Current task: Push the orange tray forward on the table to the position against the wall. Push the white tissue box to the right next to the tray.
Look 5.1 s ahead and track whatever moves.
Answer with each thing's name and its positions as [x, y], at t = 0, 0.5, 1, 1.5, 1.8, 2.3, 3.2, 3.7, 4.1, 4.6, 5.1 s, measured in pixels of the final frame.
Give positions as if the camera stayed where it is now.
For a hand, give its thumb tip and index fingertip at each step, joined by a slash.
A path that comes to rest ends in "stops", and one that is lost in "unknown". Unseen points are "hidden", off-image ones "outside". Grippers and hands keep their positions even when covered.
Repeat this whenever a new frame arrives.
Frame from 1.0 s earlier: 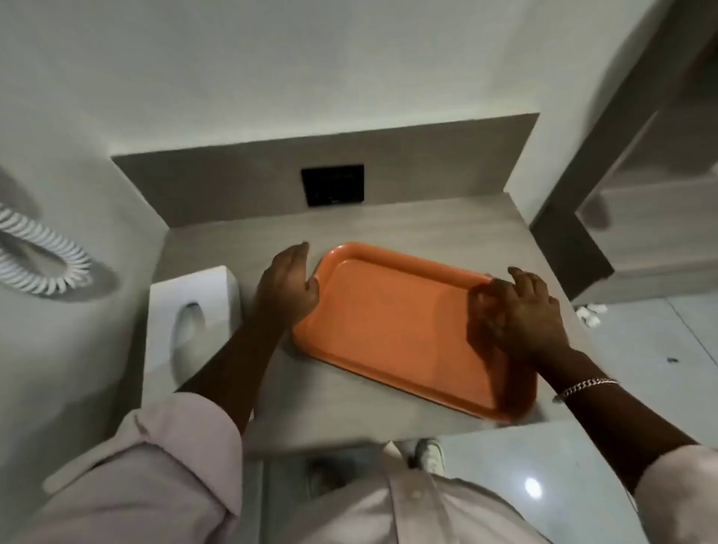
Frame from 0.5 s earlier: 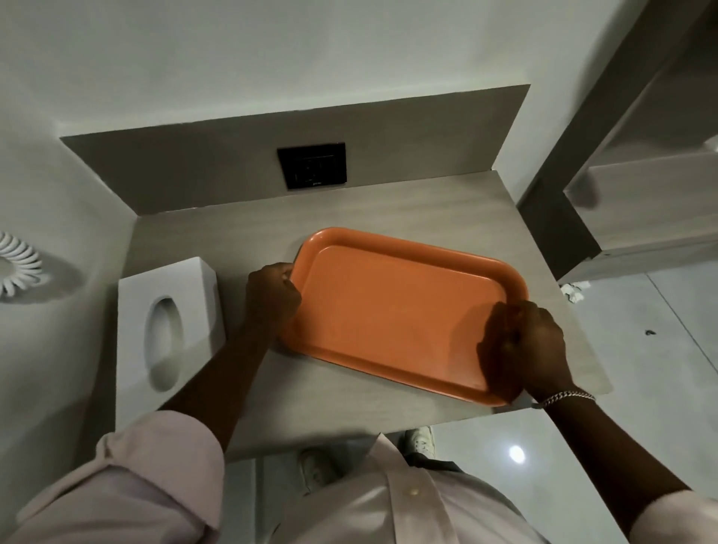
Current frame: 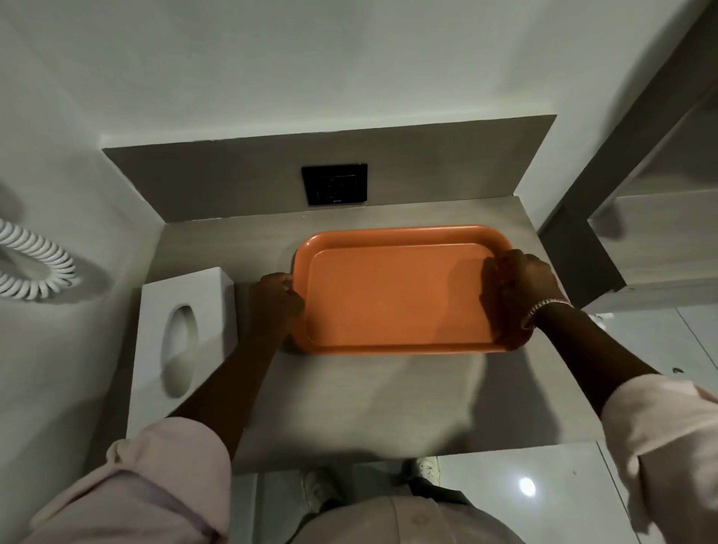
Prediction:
orange plastic tray: [408, 289] [404, 290] [403, 288] [392, 251] stops
white tissue box: [183, 350] [183, 350] [183, 350] [183, 350] [183, 350] [183, 350] [166, 347] [150, 325] [149, 326] [142, 322] [153, 273]
left hand: [289, 296]/[299, 295] [311, 297]/[298, 285] [386, 378]/[370, 328] [382, 331]/[363, 287] [376, 323]/[360, 280] [300, 337]/[259, 301] [218, 341]/[120, 326] [200, 323]/[115, 298] [194, 329]/[139, 314] [213, 390]/[167, 349] [211, 343]/[176, 305]
right hand: [496, 277]/[506, 265] [479, 278]/[496, 265] [418, 383]/[432, 335] [408, 331]/[420, 289] [406, 326]/[419, 286] [330, 373]/[326, 320] [257, 402]/[251, 350] [256, 402]/[252, 350] [243, 387]/[234, 337] [207, 357]/[164, 311] [209, 308]/[173, 266]

